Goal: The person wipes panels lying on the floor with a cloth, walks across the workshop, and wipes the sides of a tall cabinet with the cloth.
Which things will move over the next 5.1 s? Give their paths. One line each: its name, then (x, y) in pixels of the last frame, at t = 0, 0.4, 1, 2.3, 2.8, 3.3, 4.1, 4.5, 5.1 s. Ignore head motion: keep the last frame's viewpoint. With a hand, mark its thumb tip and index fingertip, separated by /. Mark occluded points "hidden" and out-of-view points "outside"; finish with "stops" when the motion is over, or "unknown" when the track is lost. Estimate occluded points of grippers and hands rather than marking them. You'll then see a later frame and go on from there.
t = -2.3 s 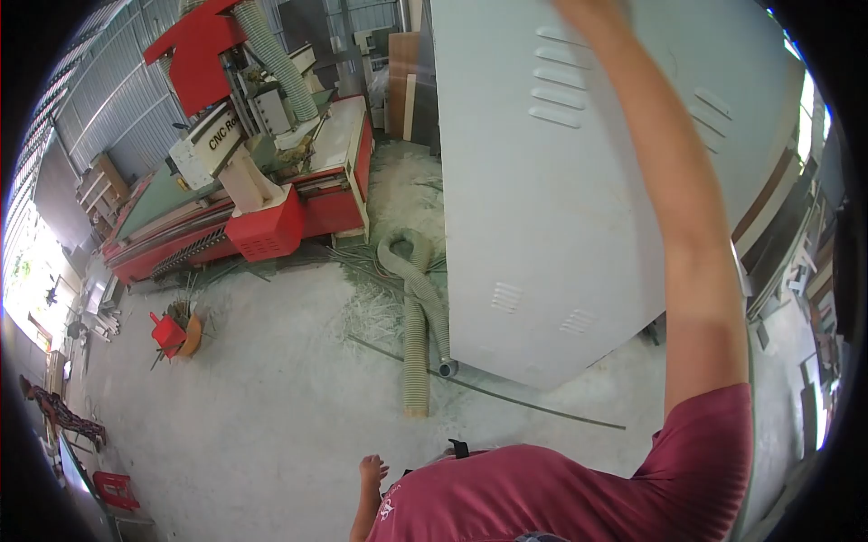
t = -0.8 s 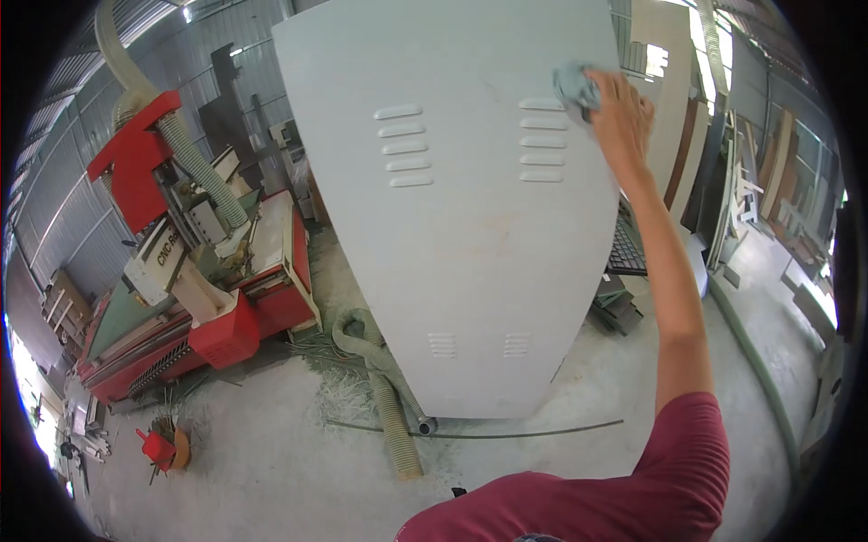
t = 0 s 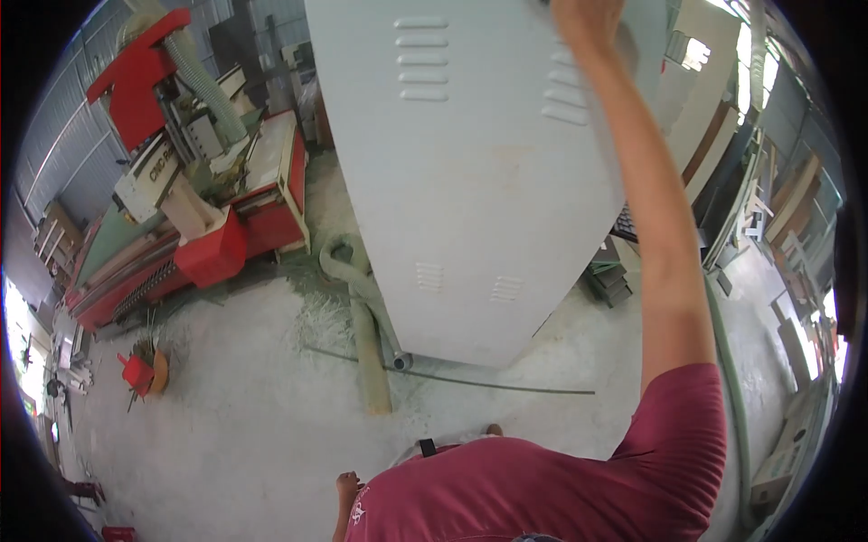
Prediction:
blue-grey cloth: (499, 194) (457, 249) (435, 95) hidden (407, 255) (557, 257) (393, 272) (486, 140) (507, 136)
left hand: (357, 473)/(356, 473) (354, 484)/(354, 484) (340, 468)/(341, 470) (333, 477)/(334, 479) (347, 495)/(348, 496) (356, 445)/(351, 439) (388, 264)/(380, 256) (506, 151)/(478, 146) (516, 144)/(496, 133)
right hand: outside (465, 242)/(449, 239) (458, 98)/(442, 77) (317, 39)/(302, 32) (414, 259)/(409, 257) (570, 251)/(562, 242) (428, 304)/(420, 272) (588, 319)/(580, 309) (619, 313)/(611, 305)

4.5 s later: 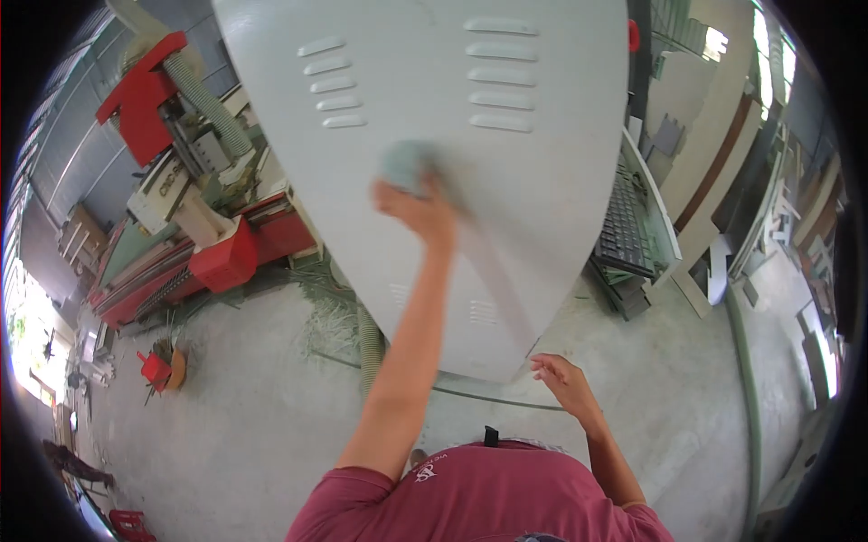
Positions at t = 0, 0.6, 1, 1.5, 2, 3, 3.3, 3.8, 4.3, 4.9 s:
blue-grey cloth: (408, 167) (411, 165) (623, 31) (488, 275) (490, 309) (257, 453) (228, 445) (226, 374) (243, 258) hidden
left hand: (433, 177)/(400, 175) (426, 173)/(397, 164) (590, 56)/(600, 26) (482, 291)/(472, 273) (488, 323)/(478, 299) (251, 462)/(252, 454) (227, 457)/(231, 451) (209, 380)/(211, 375) (237, 268)/(238, 251) (230, 56)/(227, 43)
right hand: (541, 371)/(534, 357) (589, 360)/(582, 350) (590, 357)/(582, 346) (570, 368)/(562, 359) (526, 374)/(517, 368) (259, 456)/(262, 440) (229, 452)/(232, 436) (223, 373)/(233, 367) (250, 283)/(246, 264) (265, 216)/(283, 217)

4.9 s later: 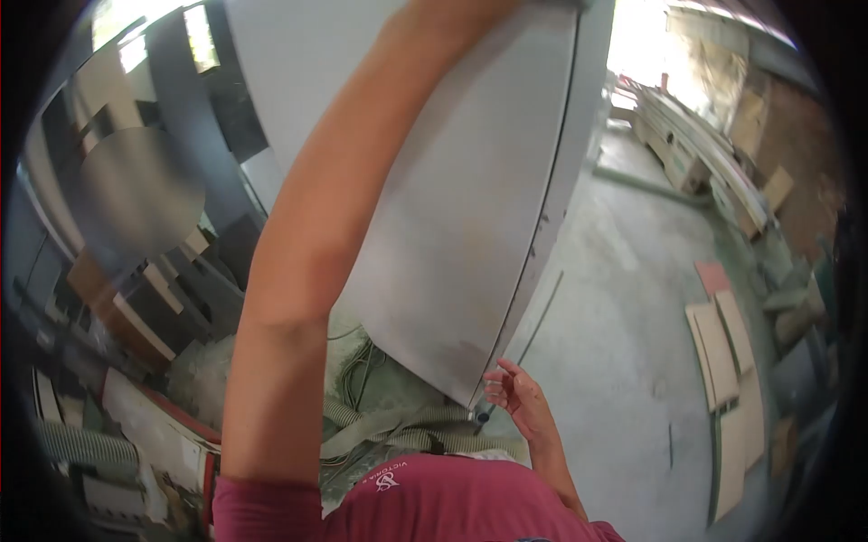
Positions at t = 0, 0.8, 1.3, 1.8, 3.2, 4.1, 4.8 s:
blue-grey cloth: hidden hidden (451, 216) (444, 294) (337, 11) (273, 76) (465, 148)
right hand: (522, 375)/(500, 362) (558, 519)/(555, 499) (524, 506)/(529, 490) (472, 475)/(475, 462) (459, 451)/(462, 441) (474, 452)/(480, 444) (462, 436)/(466, 428)

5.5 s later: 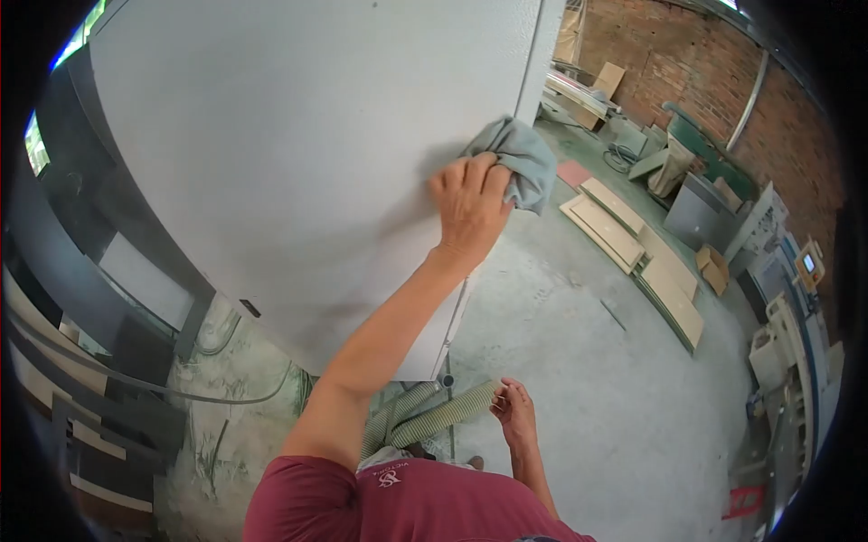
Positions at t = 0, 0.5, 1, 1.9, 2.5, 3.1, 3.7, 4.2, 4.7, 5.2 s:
blue-grey cloth: (518, 160) (188, 221) (320, 234) (245, 246) (548, 312) (685, 402) (707, 358) (710, 277) (714, 257) (731, 273)
left hand: (489, 195)/(488, 175) (205, 224)/(187, 228) (322, 256)/(302, 251) (268, 269)/(257, 266) (546, 323)/(542, 320) (681, 406)/(686, 395) (581, 352)/(576, 349) (681, 272)/(676, 277) (710, 252)/(708, 255) (735, 264)/(732, 269)
right hand: (513, 386)/(504, 382) (526, 387)/(518, 384) (511, 380)/(505, 376) (544, 388)/(537, 384) (591, 401)/(580, 394) (691, 399)/(684, 396) (714, 356)/(711, 355) (717, 274)/(713, 278) (720, 255)/(717, 259) (747, 275)/(744, 279)

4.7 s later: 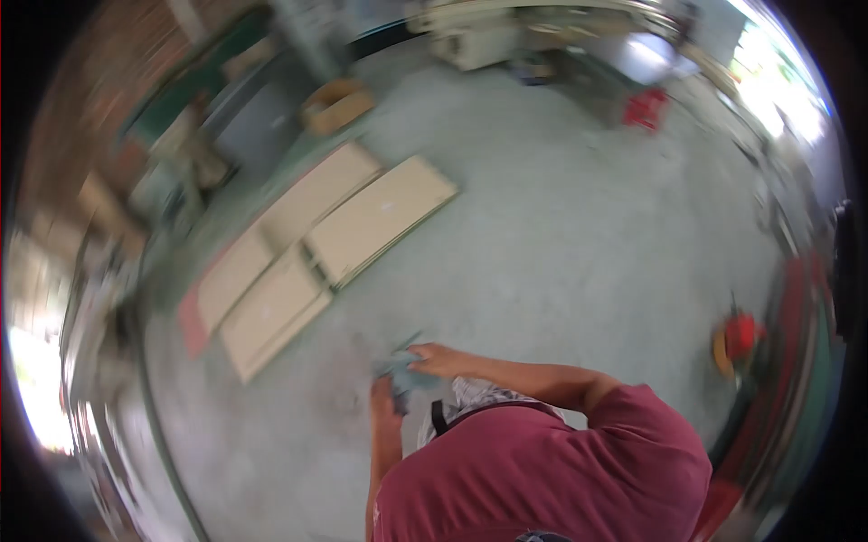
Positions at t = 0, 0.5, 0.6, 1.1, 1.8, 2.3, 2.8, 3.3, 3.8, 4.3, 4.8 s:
blue-grey cloth: (403, 370) (430, 252) (441, 239) (583, 268) (680, 226) (674, 301) (679, 306) (715, 210) (704, 182) (679, 107) (689, 83)
left hand: (386, 377)/(389, 372) (410, 228)/(415, 232) (430, 211)/(432, 213) (582, 248)/(584, 269) (641, 204)/(636, 214) (662, 155)/(659, 164) (672, 150)/(667, 156) (634, 159)/(631, 164) (636, 131)/(634, 135) (656, 85)/(649, 88) (684, 79)/(681, 83)
right hand: (408, 367)/(407, 355) (485, 256)/(484, 255) (519, 255)/(521, 252) (586, 259)/(602, 255) (685, 220)/(687, 215) (685, 294)/(682, 305) (680, 300)/(680, 313) (720, 207)/(723, 211) (706, 179)/(708, 183) (682, 104)/(681, 106) (700, 79)/(690, 80)

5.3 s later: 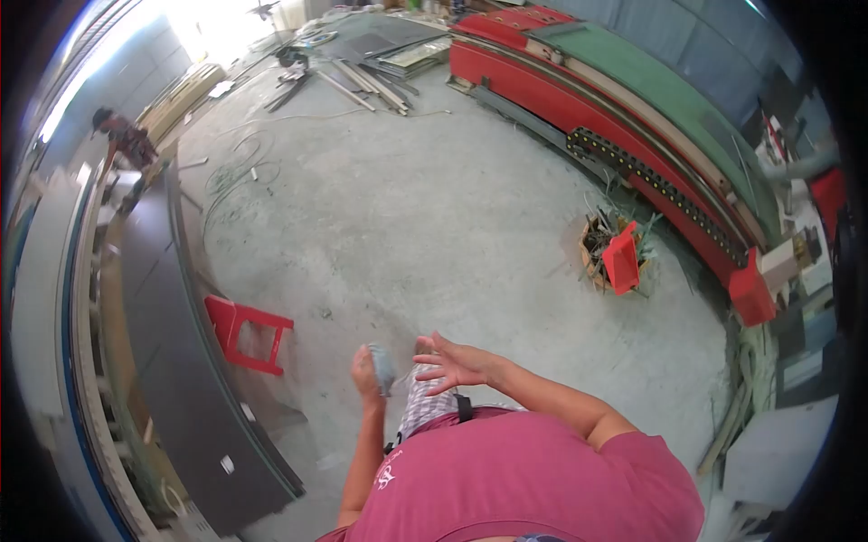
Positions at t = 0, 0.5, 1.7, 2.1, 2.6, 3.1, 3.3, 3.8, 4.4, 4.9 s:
blue-grey cloth: (381, 366) (480, 205) (584, 102) (585, 78) (621, 67) (569, 41) (566, 62) (519, 77) (491, 97) (425, 155)
left hand: (362, 349)/(373, 350) (475, 195)/(472, 187) (483, 126)/(479, 133) (506, 66)/(502, 73) (511, 107)/(510, 114) (539, 83)/(536, 90) (545, 97)/(545, 104) (522, 101)/(523, 107) (604, 171)/(605, 176) (526, 202)/(527, 206)
right hand: (440, 332)/(421, 343) (485, 189)/(475, 196) (589, 99)/(585, 101) (587, 77)/(585, 78) (620, 67)/(627, 67) (571, 41)/(569, 38) (569, 63)/(564, 59) (519, 74)/(510, 77) (490, 94)/(484, 99) (423, 154)/(414, 158)

